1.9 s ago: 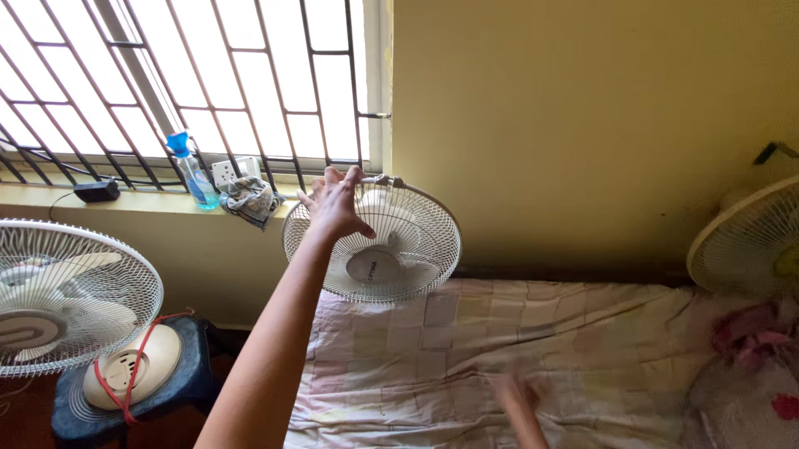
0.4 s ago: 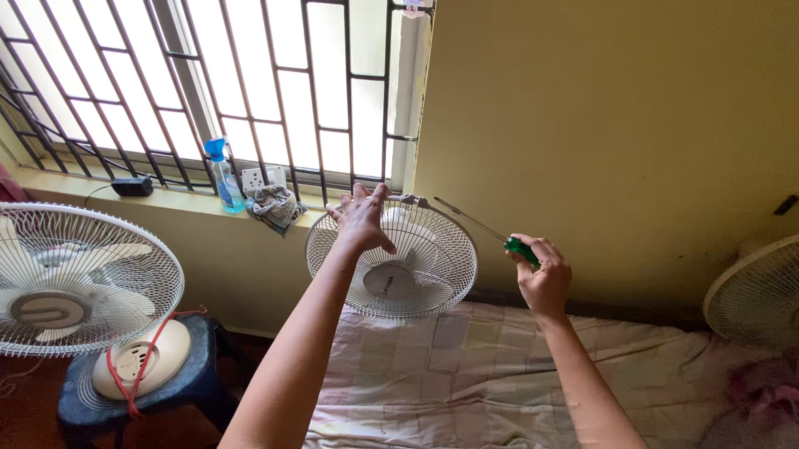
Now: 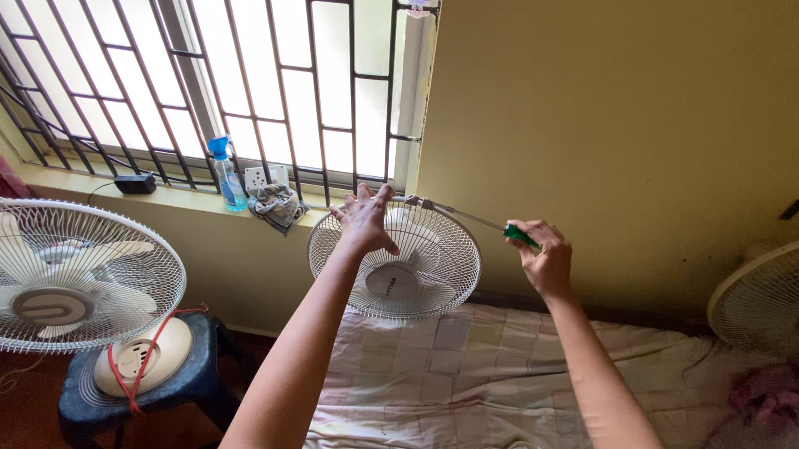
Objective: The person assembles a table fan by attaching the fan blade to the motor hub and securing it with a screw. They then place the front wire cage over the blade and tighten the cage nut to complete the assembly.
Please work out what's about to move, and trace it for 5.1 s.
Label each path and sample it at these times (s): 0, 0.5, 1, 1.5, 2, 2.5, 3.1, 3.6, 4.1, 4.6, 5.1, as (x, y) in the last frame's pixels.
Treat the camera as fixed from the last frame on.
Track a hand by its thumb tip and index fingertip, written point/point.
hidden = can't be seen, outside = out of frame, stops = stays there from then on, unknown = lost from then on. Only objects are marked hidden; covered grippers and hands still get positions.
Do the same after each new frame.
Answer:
right hand: (510, 236)/(512, 223) (521, 226)/(519, 218) (542, 217)/(534, 222) (546, 222)/(540, 239) (547, 220)/(542, 239) (548, 224)/(537, 248) (542, 232)/(530, 245) (541, 227)/(533, 236) (542, 229)/(524, 235) (551, 226)/(530, 237) (540, 225)/(531, 232)

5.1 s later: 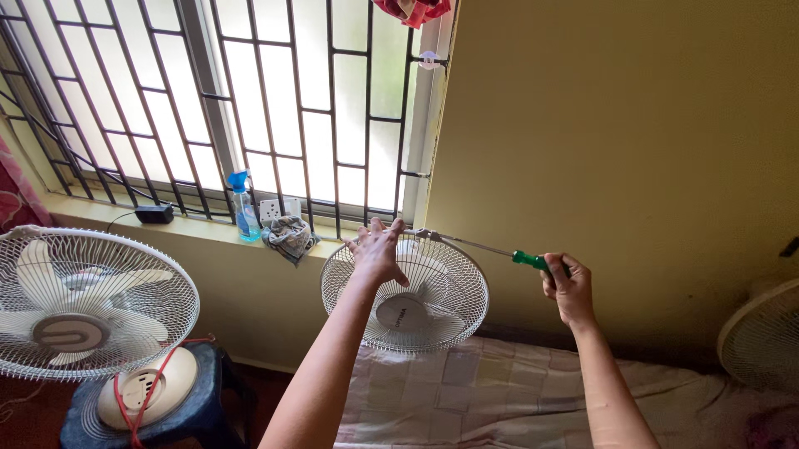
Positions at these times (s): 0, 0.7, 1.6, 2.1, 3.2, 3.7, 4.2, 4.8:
right hand: (550, 258)/(542, 264) (547, 256)/(550, 273) (547, 265)/(544, 260) (545, 273)/(550, 262) (551, 259)/(540, 259) (541, 268)/(544, 259) (542, 281)/(553, 259) (549, 252)/(538, 266)

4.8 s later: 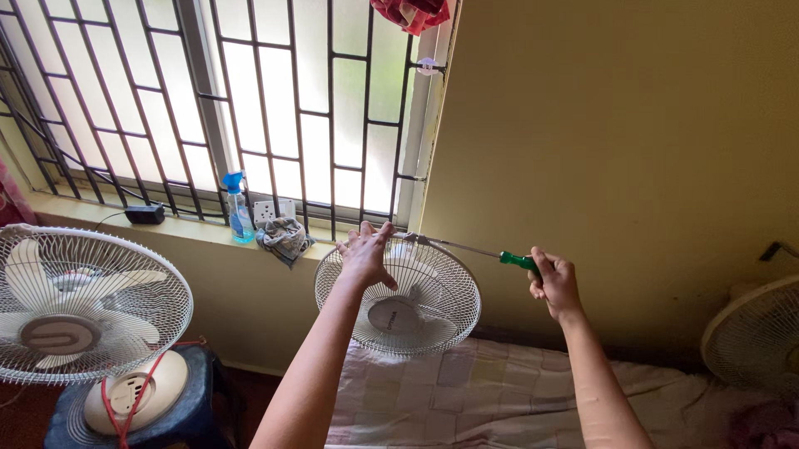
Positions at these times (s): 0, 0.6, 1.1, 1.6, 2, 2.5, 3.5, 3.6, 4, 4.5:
right hand: (537, 251)/(526, 265) (533, 260)/(524, 259) (528, 262)/(534, 256) (532, 243)/(523, 260) (513, 265)/(513, 260) (524, 250)/(517, 256) (509, 269)/(522, 256) (518, 260)/(522, 250) (529, 239)/(517, 244) (521, 257)/(517, 252)

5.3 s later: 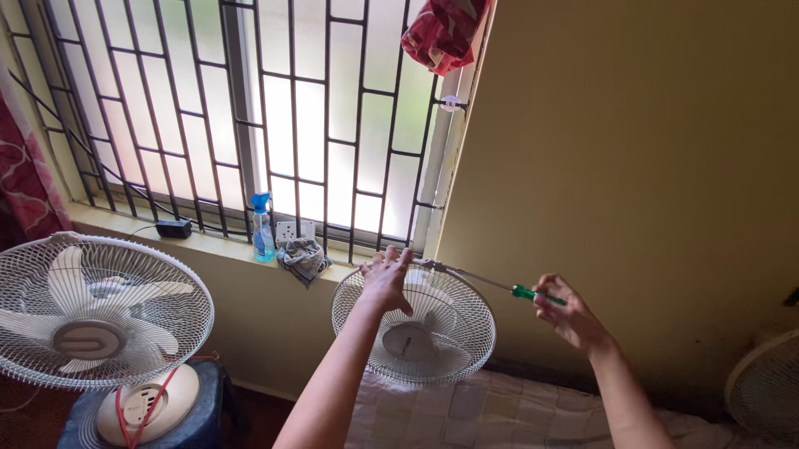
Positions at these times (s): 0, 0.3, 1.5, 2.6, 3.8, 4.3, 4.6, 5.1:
right hand: (537, 294)/(537, 293) (536, 297)/(533, 287) (537, 284)/(528, 294) (531, 289)/(530, 317) (533, 297)/(536, 289) (536, 274)/(528, 291) (525, 303)/(536, 289) (540, 295)/(527, 285)

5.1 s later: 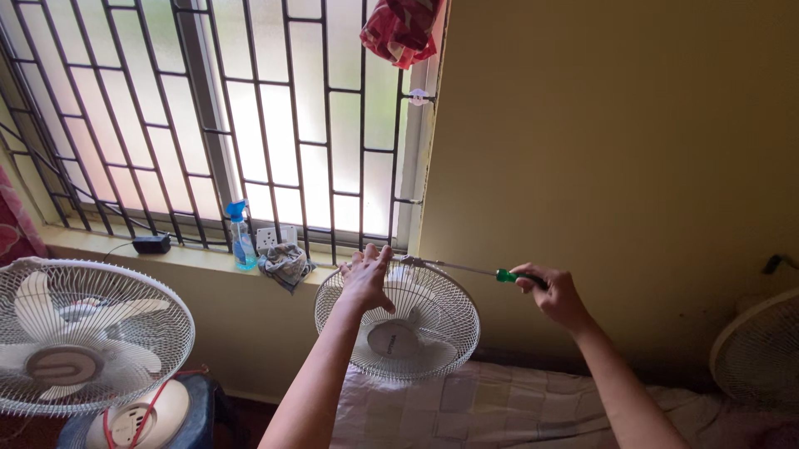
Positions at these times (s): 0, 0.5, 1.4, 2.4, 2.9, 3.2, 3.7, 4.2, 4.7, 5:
green-handled screwdriver: (488, 273) (485, 276) (414, 252) (414, 255) (415, 259) (496, 304) (478, 294) (480, 285) (482, 264) (483, 268)
left hand: (392, 314)/(390, 248) (394, 312)/(390, 246) (394, 311)/(391, 252) (349, 331)/(319, 310) (402, 304)/(388, 254) (400, 305)/(386, 255) (407, 299)/(386, 244) (412, 304)/(406, 252) stops
right hand: (525, 282)/(512, 272) (517, 271)/(510, 295) (409, 303)/(431, 266) (412, 306)/(429, 274) (416, 304)/(433, 263) (458, 347)/(477, 322) (491, 317)/(492, 319) (495, 303)/(510, 293) (496, 274)/(510, 263) (498, 278)/(507, 270)

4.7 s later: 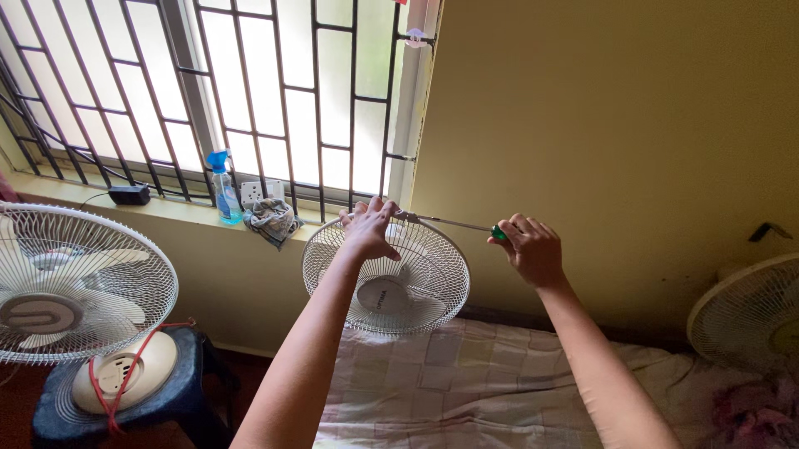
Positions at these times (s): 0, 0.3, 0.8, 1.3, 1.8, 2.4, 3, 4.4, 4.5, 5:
green-handled screwdriver: (474, 227) (475, 231) (475, 234) (477, 227) (479, 237) (481, 230) (480, 237) (470, 410) (458, 415) (438, 444)
left hand: (401, 264)/(398, 211) (403, 265)/(394, 211) (402, 265)/(393, 207) (401, 265)/(392, 209) (401, 267)/(394, 211) (402, 269)/(394, 212) (399, 269)/(392, 212) outside/(333, 390) outside/(311, 405) outside/(274, 443)
right hand: (488, 238)/(503, 227) (490, 242)/(499, 235) (491, 237)/(503, 254) (493, 234)/(504, 226) (494, 249)/(511, 239) (497, 236)/(507, 233) (499, 228)/(499, 252) (461, 441)/(460, 448) (450, 447)/outside outside

